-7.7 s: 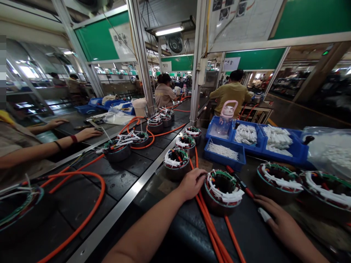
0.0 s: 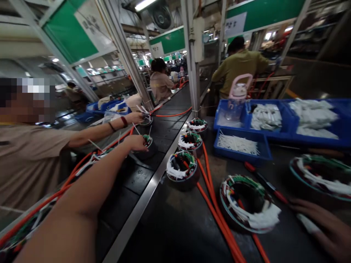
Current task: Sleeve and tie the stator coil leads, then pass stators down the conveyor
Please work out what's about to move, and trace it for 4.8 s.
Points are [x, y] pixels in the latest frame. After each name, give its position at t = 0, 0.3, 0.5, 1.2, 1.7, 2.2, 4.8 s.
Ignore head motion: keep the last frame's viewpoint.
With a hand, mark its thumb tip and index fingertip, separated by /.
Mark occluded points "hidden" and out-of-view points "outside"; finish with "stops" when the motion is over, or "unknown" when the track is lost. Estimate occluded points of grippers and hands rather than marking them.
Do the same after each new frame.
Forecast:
stator with tied white sleeves and orange cable: [248, 205] [248, 205] [248, 205] [245, 204] [223, 163] [224, 161] [224, 161]
stator with loose leads and orange cable: [144, 146] [147, 153] [148, 157] [138, 179] outside hidden outside
left hand: [149, 152]/[143, 148] [155, 150]/[148, 152] [154, 166]/[149, 161] [143, 184]/[139, 182] outside/[163, 252] unknown

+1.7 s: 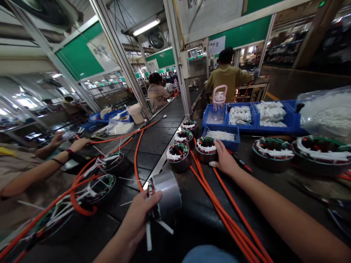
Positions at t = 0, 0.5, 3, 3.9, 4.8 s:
stator with loose leads and orange cable: [163, 194] hidden [266, 193] [261, 187] [260, 187]
right hand: [215, 162]/[214, 141] [311, 209]/[290, 187] unknown

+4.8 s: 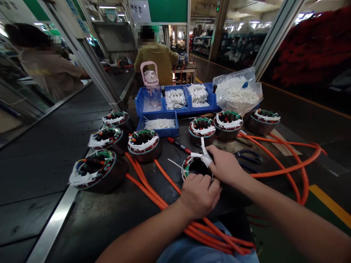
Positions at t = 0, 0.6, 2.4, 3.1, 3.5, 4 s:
stator with loose leads and orange cable: [197, 172] [197, 172] [202, 176] [210, 177] stops
left hand: [221, 189]/[218, 181] [221, 189]/[218, 180] [221, 189]/[220, 178] [206, 200]/[206, 178] [217, 182]/[218, 175] [223, 184]/[228, 181]
right hand: [210, 159]/[206, 152] [203, 158]/[204, 154] [258, 119]/[258, 112] [280, 243]/[276, 240] [231, 197]/[227, 195] [228, 193]/[230, 187]

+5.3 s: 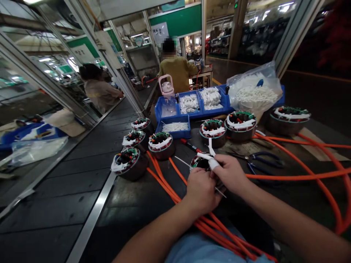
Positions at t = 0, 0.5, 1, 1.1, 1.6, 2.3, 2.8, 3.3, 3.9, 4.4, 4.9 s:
stator with loose leads and orange cable: [205, 171] [210, 173] [205, 173] [200, 168] [195, 163] [193, 165] [193, 168] [194, 169] [193, 168] stops
left hand: [223, 189]/[217, 182] [203, 191]/[206, 171] [207, 193]/[200, 181] [217, 187]/[204, 177] [202, 181]/[205, 156] [188, 175]/[192, 167] [195, 179]/[196, 170] [190, 180]/[192, 161] [196, 182]/[197, 164] [196, 182]/[199, 164] [201, 184]/[196, 169]
right hand: [215, 168]/[214, 173] [275, 181]/[266, 170] outside [331, 146]/[327, 142] [254, 138]/[246, 130] [218, 177]/[205, 160] [208, 172]/[202, 169] [201, 192]/[193, 183] [209, 166]/[197, 167] [205, 171]/[195, 170] [210, 172]/[199, 172]

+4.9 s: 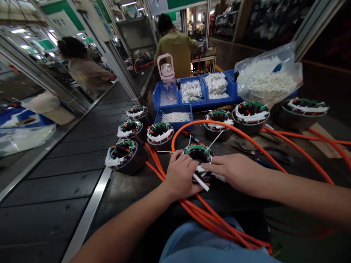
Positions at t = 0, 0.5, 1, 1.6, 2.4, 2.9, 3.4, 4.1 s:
left hand: [205, 181]/[200, 165] [203, 179]/[200, 159] [204, 183]/[199, 169] [203, 170]/[200, 170] [203, 175]/[200, 170] [200, 176]/[198, 167] [200, 165]/[193, 172] [211, 184]/[197, 171]
right hand: [217, 170]/[204, 169] [203, 176]/[197, 173] [210, 163]/[209, 166] [217, 183]/[205, 166] [209, 167]/[205, 169] [218, 93]/[217, 92] [210, 97]/[214, 97] [219, 120]/[212, 112]

